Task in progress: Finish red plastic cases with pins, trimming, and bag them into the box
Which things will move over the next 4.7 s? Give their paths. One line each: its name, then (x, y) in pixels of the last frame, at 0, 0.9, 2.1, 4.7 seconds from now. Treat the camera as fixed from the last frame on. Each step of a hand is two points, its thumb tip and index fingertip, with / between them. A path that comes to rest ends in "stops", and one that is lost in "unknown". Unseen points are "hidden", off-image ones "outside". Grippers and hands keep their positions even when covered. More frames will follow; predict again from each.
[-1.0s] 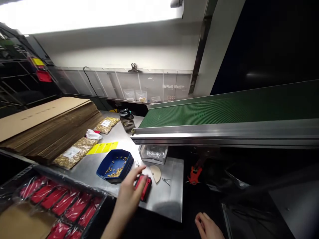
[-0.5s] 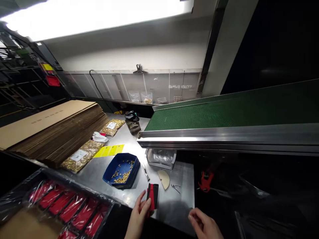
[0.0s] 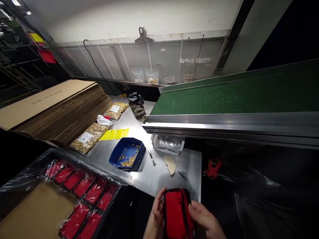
red plastic case with black trim: (177, 214) (196, 209) (177, 232) hidden
left hand: (155, 212)/(166, 188) (176, 212)/(182, 187) (157, 213)/(185, 217) unknown
right hand: (186, 204)/(175, 210) (205, 202)/(187, 209) (221, 175)/(211, 165) unknown

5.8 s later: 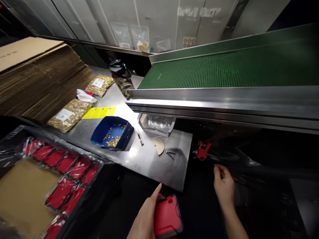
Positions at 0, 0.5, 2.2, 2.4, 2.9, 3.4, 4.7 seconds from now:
red plastic case with black trim: (167, 216) (172, 221) (155, 169) (155, 169) (155, 169) (155, 169) (154, 174)
small clear plastic bag: hidden hidden (161, 134) (181, 171) (192, 208) (182, 207) (149, 212)
left hand: (171, 238)/(159, 184) outside/(165, 192) (163, 132)/(163, 136) (178, 165)/(182, 169) (185, 209)/(183, 189) (171, 205)/(170, 209) (139, 211)/outside
right hand: (214, 167)/(213, 164) (181, 221)/(177, 208) unknown

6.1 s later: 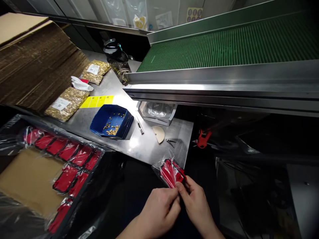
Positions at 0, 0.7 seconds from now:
red plastic case with black trim: (172, 174) (169, 180)
small clear plastic bag: (169, 172) (167, 178)
left hand: (178, 198)/(176, 209) (155, 173)/(153, 184)
right hand: (177, 181)/(175, 183) (179, 198)/(172, 200)

